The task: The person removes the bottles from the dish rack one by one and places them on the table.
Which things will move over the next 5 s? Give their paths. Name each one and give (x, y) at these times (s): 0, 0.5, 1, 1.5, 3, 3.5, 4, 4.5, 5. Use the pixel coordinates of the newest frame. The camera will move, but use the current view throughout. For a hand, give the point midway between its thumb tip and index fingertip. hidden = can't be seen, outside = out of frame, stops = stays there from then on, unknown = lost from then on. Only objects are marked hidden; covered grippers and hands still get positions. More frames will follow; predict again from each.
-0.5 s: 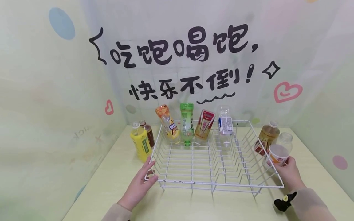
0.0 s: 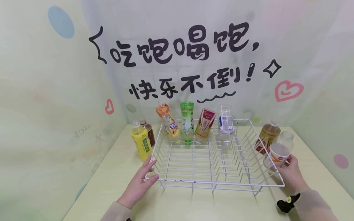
clear bottle with blue and white label: (226, 124) (226, 124) (226, 124) (226, 124) (225, 121) (226, 121) (228, 120) (231, 113) (225, 112)
right hand: (275, 159) (309, 153) (309, 124) (254, 108) (221, 125) (221, 126) (221, 124) (224, 116) (220, 117)

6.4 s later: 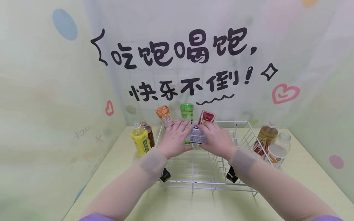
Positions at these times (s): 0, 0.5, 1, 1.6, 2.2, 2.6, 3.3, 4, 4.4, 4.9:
clear bottle with blue and white label: (196, 135) (194, 136) (194, 136) (192, 136) (186, 134) (177, 131) (145, 128) (113, 139) (115, 145) (123, 144)
left hand: (189, 135) (187, 135) (187, 136) (183, 136) (177, 136) (168, 134) (137, 135) (110, 144) (112, 149) (119, 148)
right hand: (194, 135) (191, 136) (191, 136) (198, 136) (225, 144) (238, 150) (254, 164) (256, 167) stops

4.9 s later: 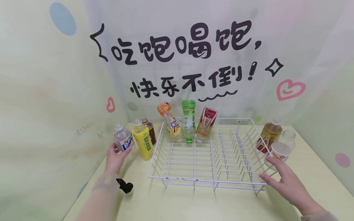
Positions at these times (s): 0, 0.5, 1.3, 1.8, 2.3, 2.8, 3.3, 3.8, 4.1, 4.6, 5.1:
bottle with red and gold label: (206, 123) (206, 123) (206, 123) (206, 123) (206, 123) (206, 123) (206, 123) (206, 123) (206, 123) (211, 120) (215, 121)
left hand: (120, 144) (122, 144) (122, 144) (109, 145) (102, 137) (150, 123) (180, 117) (184, 117) (185, 117) (198, 122) (204, 126)

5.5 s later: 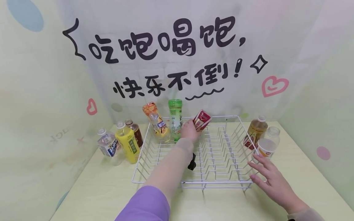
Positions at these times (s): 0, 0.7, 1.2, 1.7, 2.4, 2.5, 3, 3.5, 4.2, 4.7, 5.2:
bottle with red and gold label: (200, 122) (199, 115) (195, 112) (187, 116) (186, 128) (185, 129) (185, 135) (185, 135) (186, 136) (189, 135) (204, 134)
left hand: (192, 126) (194, 119) (189, 116) (181, 120) (178, 129) (178, 130) (179, 134) (179, 135) (180, 136) (179, 135) (160, 142)
right hand: (244, 170) (243, 170) (243, 170) (243, 168) (212, 138) (206, 135) (185, 135) (185, 135) (185, 137) (193, 135) (207, 135)

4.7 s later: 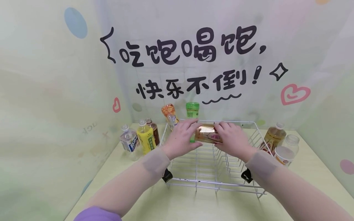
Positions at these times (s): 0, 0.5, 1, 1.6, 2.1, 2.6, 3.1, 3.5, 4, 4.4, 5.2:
bottle with red and gold label: (208, 133) (222, 133) (243, 137) (274, 142) (304, 147) (326, 161) (309, 177) (305, 180) (304, 180) (297, 176) (297, 176)
left hand: (197, 134) (179, 139) (162, 157) (159, 165) stops
right hand: (210, 136) (224, 137) (240, 140) (266, 147) (290, 153) (308, 164) (298, 181) (293, 183) (292, 182) unknown

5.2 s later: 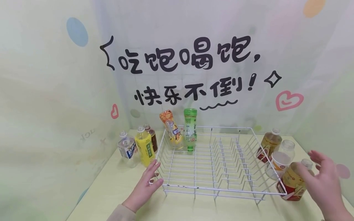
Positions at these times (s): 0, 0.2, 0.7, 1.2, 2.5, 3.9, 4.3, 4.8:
green plastic bottle: (190, 129) (190, 129) (190, 129) (190, 129) (190, 129) (193, 126) (195, 126) (197, 124)
right hand: (298, 155) (276, 140) (228, 119) (210, 118) (190, 127) (188, 129) (191, 128) (193, 127)

